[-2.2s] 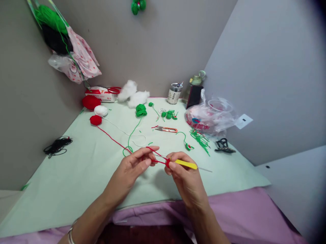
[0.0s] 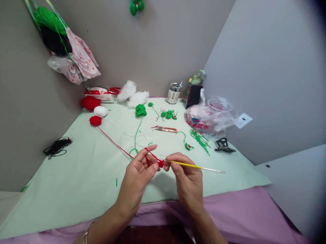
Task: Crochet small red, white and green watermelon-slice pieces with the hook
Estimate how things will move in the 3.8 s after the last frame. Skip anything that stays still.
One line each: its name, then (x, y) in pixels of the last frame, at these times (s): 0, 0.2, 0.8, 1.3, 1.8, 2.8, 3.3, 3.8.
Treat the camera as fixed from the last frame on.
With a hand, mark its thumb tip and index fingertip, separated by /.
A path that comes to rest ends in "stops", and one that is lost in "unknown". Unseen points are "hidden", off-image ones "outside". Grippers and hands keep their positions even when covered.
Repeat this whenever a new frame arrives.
yellow-handled crochet hook: (190, 165) (190, 175) (193, 183) (187, 202) (193, 173) (191, 175) (184, 181) (192, 158)
left hand: (160, 160)/(156, 145) (161, 160)/(153, 144) (162, 161)/(160, 149) (161, 162)/(156, 148) (164, 165)/(164, 154) (165, 164)/(162, 149) (165, 163)/(161, 148) (165, 165)/(163, 150)
right hand: (171, 159)/(166, 160) (169, 165)/(163, 162) (169, 165)/(162, 162) (167, 176)/(156, 170) (172, 166)/(165, 167) (168, 167)/(161, 165) (169, 166)/(161, 163) (179, 158)/(172, 159)

